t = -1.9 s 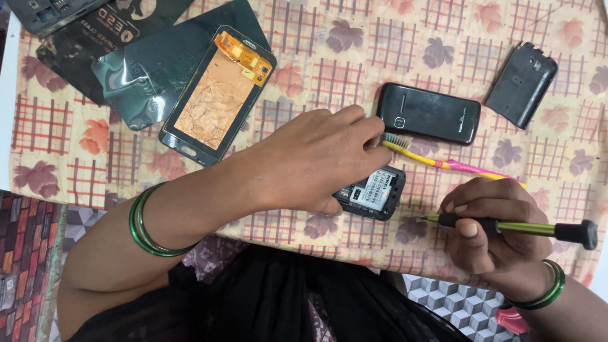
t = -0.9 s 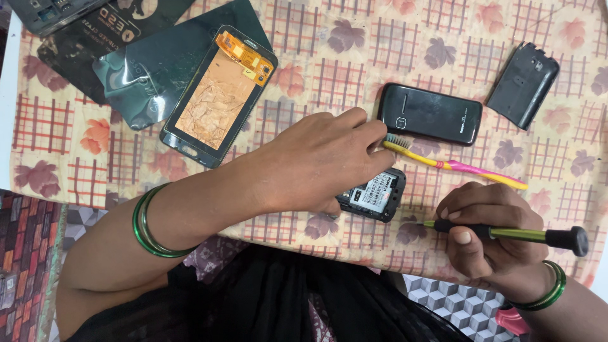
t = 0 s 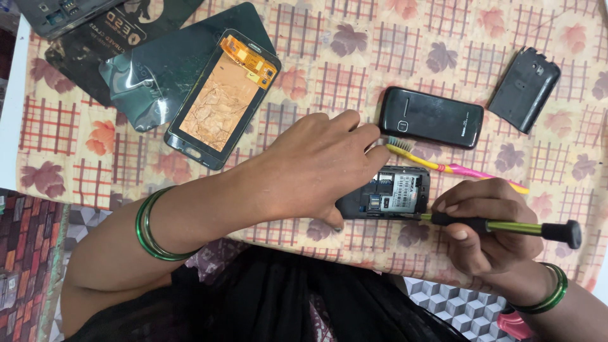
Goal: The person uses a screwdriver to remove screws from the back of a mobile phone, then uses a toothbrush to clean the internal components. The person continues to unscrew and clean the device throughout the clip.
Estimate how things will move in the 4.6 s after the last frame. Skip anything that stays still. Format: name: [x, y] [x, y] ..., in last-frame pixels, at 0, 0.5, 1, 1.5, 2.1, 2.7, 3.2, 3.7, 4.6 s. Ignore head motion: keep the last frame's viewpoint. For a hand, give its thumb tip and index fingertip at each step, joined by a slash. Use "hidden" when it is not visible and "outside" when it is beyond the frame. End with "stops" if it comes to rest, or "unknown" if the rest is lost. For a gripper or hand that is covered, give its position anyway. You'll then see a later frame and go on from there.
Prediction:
green and black screwdriver: [494, 225] [487, 224] [491, 225] [493, 226] [499, 212] [468, 233] [460, 236] [473, 195] [483, 166]
left hand: [328, 225]/[371, 153] [327, 215]/[372, 155] [328, 215]/[363, 154] [326, 207]/[352, 167] [329, 212]/[365, 154] [328, 213]/[361, 161] [340, 226]/[370, 154] [335, 224]/[368, 151] [326, 223]/[371, 161]
right hand: [455, 221]/[460, 204] [446, 216]/[458, 200] [452, 219]/[461, 204] [452, 220]/[459, 204] [470, 199]/[476, 189] [423, 244]/[440, 211] [412, 242]/[429, 212] [450, 212]/[449, 181] [493, 175]/[466, 158]

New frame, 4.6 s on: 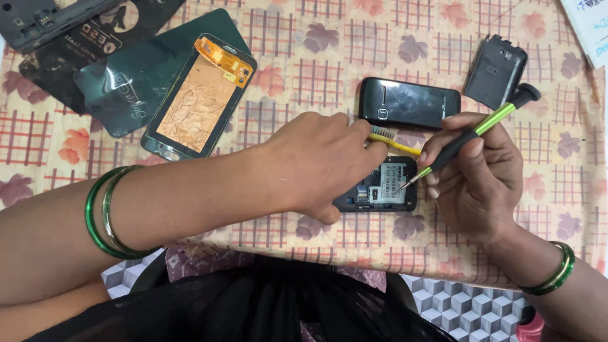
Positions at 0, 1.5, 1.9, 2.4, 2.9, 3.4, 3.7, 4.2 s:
opened black phone with white label: [373, 184] [361, 175] [353, 172] [357, 173] [360, 174] [358, 161] [361, 163] [365, 165]
green and black screwdriver: [470, 136] [480, 137] [483, 136] [484, 140] [482, 142] [485, 144] [474, 147] [488, 142]
left hand: [324, 219]/[361, 150] [314, 182]/[358, 147] [298, 173]/[364, 148] [349, 222]/[341, 114] [351, 227]/[342, 119] [335, 213]/[350, 109] [344, 223]/[354, 108] [362, 225]/[362, 109]
right hand: [481, 142]/[453, 132] [489, 136]/[474, 133] [482, 138]/[472, 130] [485, 144]/[473, 134] [490, 147]/[473, 135] [482, 149]/[475, 139] [458, 153]/[460, 140] [480, 147]/[471, 135]

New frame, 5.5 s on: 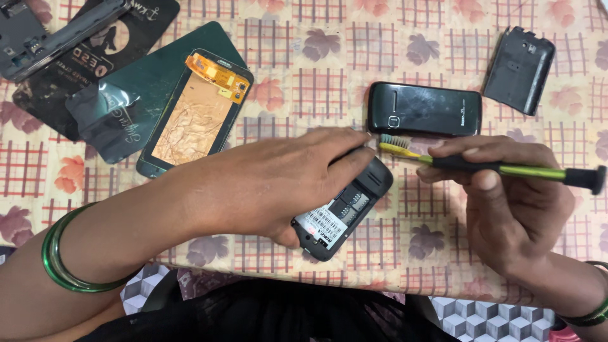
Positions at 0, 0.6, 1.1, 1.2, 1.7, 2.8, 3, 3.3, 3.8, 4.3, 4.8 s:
opened black phone with white label: [344, 204] [340, 200] [352, 197] [353, 198] [354, 199] [355, 196] [356, 200] [360, 202] [361, 205] stops
green and black screwdriver: [496, 168] [501, 169] [511, 170] [510, 169] [512, 170] [475, 200] [461, 228] [458, 258] [493, 163] [473, 237] [456, 254]
left hand: [282, 244]/[368, 152] [288, 245]/[360, 151] [297, 250]/[375, 150] [300, 256]/[379, 151] [305, 254]/[380, 153] [310, 251]/[384, 152] [311, 244]/[381, 159] [311, 240]/[390, 173] [309, 248]/[387, 170] [311, 252]/[395, 178] [315, 249]/[397, 180]
right hand: [485, 172]/[474, 150] [495, 171]/[480, 150] [505, 173]/[489, 150] [505, 172]/[489, 149] [505, 171]/[489, 151] [459, 211]/[449, 186] [441, 246]/[436, 215] [430, 270]/[430, 235] [474, 160]/[475, 152] [463, 247]/[458, 216] [435, 273]/[435, 238]

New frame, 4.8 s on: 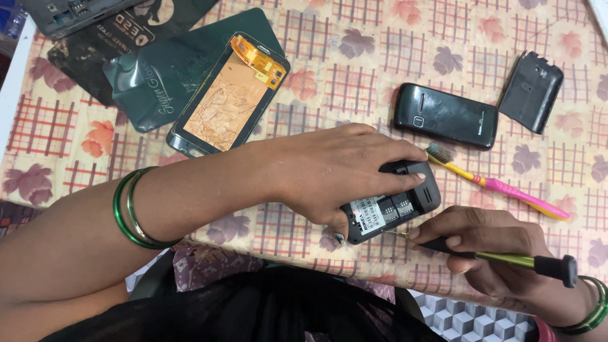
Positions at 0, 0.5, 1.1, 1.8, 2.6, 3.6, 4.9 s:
green and black screwdriver: [480, 255] [475, 252] [432, 220] [454, 273] [466, 210] [465, 204] [489, 223]
left hand: [334, 240]/[424, 182] [335, 236]/[421, 180] [331, 240]/[415, 188] [332, 240]/[426, 182] [342, 243]/[427, 173] [329, 246]/[422, 157] [335, 242]/[443, 145]
right hand: [456, 272]/[461, 238] [434, 250]/[438, 236] [407, 243]/[415, 211] [416, 273]/[433, 253] [448, 230]/[413, 188] [468, 215]/[430, 202] [472, 239]/[460, 208]

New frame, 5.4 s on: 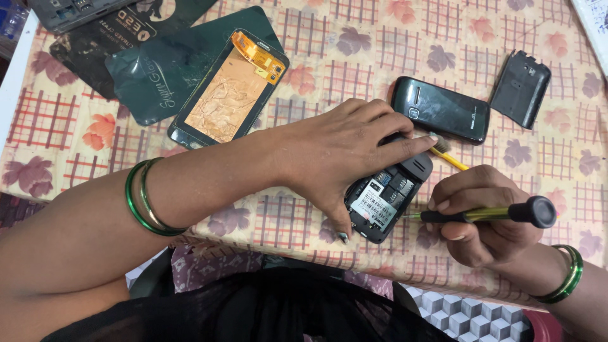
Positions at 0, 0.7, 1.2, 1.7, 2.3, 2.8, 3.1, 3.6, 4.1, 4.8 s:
green and black screwdriver: [473, 215] [470, 215] [465, 204] [459, 220] [467, 216] [474, 229] [494, 232] [549, 182] [500, 178] [471, 201]
yellow and pink toothbrush: [458, 164] [458, 164] [458, 164] [458, 164] [458, 164] [458, 164] [458, 164] [458, 164] [472, 174] [446, 185]
left hand: [330, 235]/[430, 142] [328, 237]/[426, 143] [328, 237]/[423, 148] [329, 238]/[422, 153] [329, 237]/[420, 152] [334, 235]/[418, 151] [335, 235]/[418, 152] [331, 237]/[421, 152] [334, 233]/[412, 146] [331, 228]/[416, 138]
right hand: [452, 225]/[451, 202] [450, 227]/[442, 202] [436, 227]/[428, 201] [449, 217]/[420, 216] [470, 226]/[430, 215] [420, 231]/[442, 212] [439, 240]/[449, 223] [489, 151]/[476, 143] [470, 192]/[483, 175] [456, 190]/[435, 176]

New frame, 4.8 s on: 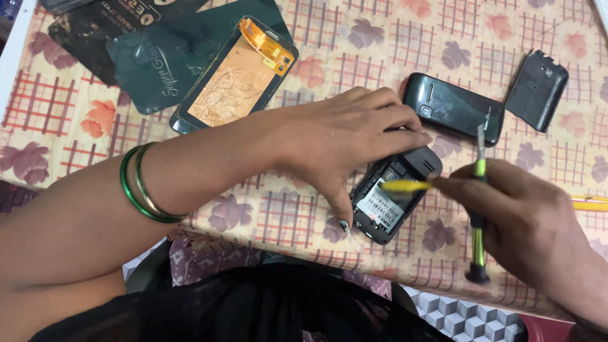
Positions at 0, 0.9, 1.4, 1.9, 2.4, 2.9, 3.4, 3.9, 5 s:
green and black screwdriver: [479, 204] [492, 188] [501, 178] [499, 186] [510, 174] [486, 183] [478, 186] [494, 166] [493, 169]
yellow and pink toothbrush: [456, 187] [449, 179] [455, 174] [458, 189] [466, 173] [460, 176] [461, 174] [472, 150] [473, 155]
right hand: [464, 193]/[443, 178] [451, 190]/[451, 194] [461, 183]/[462, 180] [464, 192]/[467, 191] [463, 182]/[465, 187] [454, 188]/[453, 188] [438, 191]/[444, 187] [441, 171]/[450, 173] [442, 163]/[452, 157]

